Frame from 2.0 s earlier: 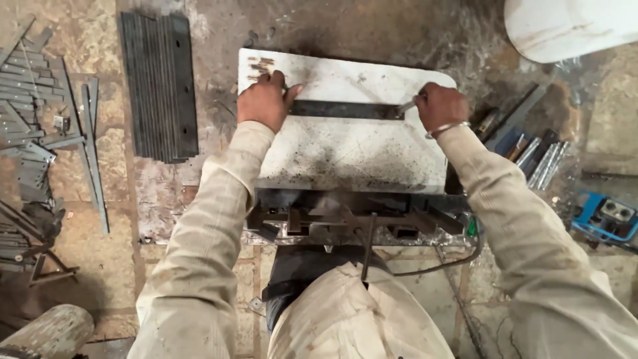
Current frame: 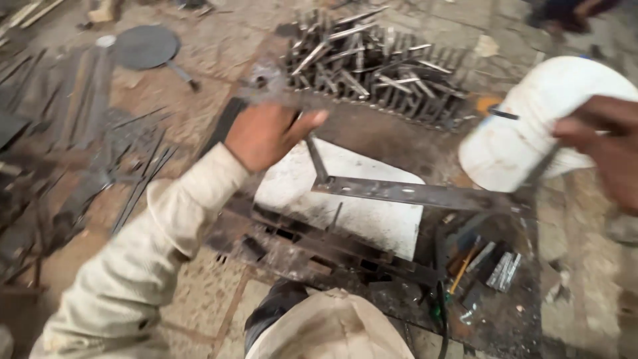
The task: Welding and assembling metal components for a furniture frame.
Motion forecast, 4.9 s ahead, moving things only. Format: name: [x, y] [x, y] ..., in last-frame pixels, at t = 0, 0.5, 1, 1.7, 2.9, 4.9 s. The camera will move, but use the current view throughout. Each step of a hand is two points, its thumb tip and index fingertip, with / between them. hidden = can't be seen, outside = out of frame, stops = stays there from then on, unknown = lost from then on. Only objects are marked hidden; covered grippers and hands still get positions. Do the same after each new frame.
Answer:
flat steel bar with two welded rods: [417, 193] [495, 119] [417, 31] [403, 39] hidden hidden
flat steel bar with three holes: [256, 123] [256, 123] [256, 123] [256, 123] [233, 138] hidden
left hand: [320, 119]/[284, 135] [256, 194]/[253, 203] [242, 223]/[241, 234] [268, 205]/[261, 211] [230, 179]/[219, 167] [242, 147]/[246, 149]

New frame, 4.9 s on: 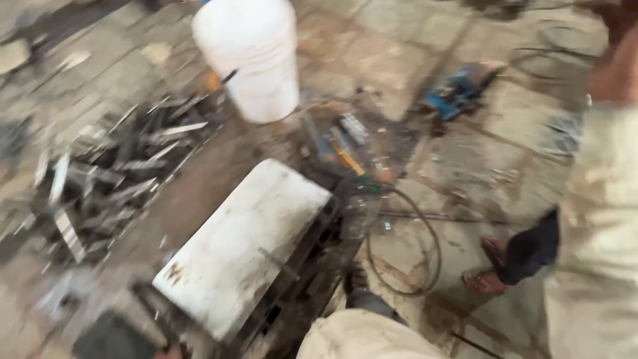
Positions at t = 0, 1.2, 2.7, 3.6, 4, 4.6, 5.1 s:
flat steel bar with three holes: hidden outside [328, 349] [330, 344] [325, 345] [326, 345] [338, 325]
left hand: [171, 348]/[176, 344] outside outside outside outside outside [332, 342]/[333, 343]
right hand: [518, 48]/[529, 30] [367, 278]/[359, 284] [359, 310]/[357, 305] [345, 306]/[344, 301] [387, 308]/[382, 303] outside outside/[375, 337]

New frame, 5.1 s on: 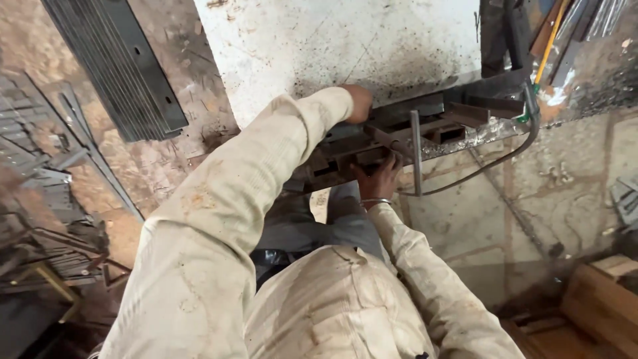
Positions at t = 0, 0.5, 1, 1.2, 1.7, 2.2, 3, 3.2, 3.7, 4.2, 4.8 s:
flat steel bar with three holes: [384, 112] [392, 116] [394, 112] [392, 108] [401, 102] [398, 101] [405, 101] [405, 99] [406, 98] [393, 85] [295, 153]
T-handle clamp screw: [416, 153] [416, 153] [416, 153] [416, 153] [416, 153] [412, 137] [399, 160] [416, 133] [409, 160] [388, 126] [269, 175]
left hand: [360, 114]/[358, 114] [368, 119]/[366, 116] [368, 113]/[367, 110] [369, 109]/[369, 105] [377, 107]/[375, 101] [379, 102]/[377, 96] [383, 101]/[379, 95] [384, 101]/[381, 95] [382, 100]/[379, 93] [374, 83]/[375, 77] [232, 123]/[238, 101]
right hand: [352, 165]/[395, 149] [351, 149]/[386, 133] [347, 138]/[389, 121] [360, 152]/[388, 136] [349, 237]/[404, 185] [411, 144]/[431, 134] [411, 160]/[426, 133] [422, 139]/[453, 116] [414, 170]/[421, 135] [372, 134]/[409, 143] [342, 232]/[372, 209]

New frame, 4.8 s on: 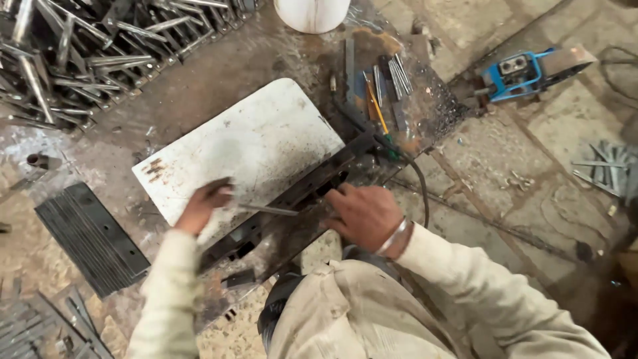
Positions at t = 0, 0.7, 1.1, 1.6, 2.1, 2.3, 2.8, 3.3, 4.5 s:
short shiny steel rod: hidden [464, 140] [464, 140] [408, 126] [412, 137] [421, 167] [386, 240] [357, 235] [354, 215]
left hand: [227, 193]/[232, 180] [199, 293]/[188, 275] [216, 308]/[201, 292] [239, 296]/[225, 290] [324, 232]/[314, 221] [333, 206]/[321, 197] [353, 219]/[350, 198] [341, 216]/[335, 202] [358, 209]/[338, 196]
right hand: [322, 226]/[339, 207] outside [428, 187]/[433, 181] [390, 142]/[399, 144] [408, 138]/[416, 139] [413, 156]/[424, 154] [366, 227]/[373, 219] [348, 227]/[350, 217] [356, 268]/[355, 256]

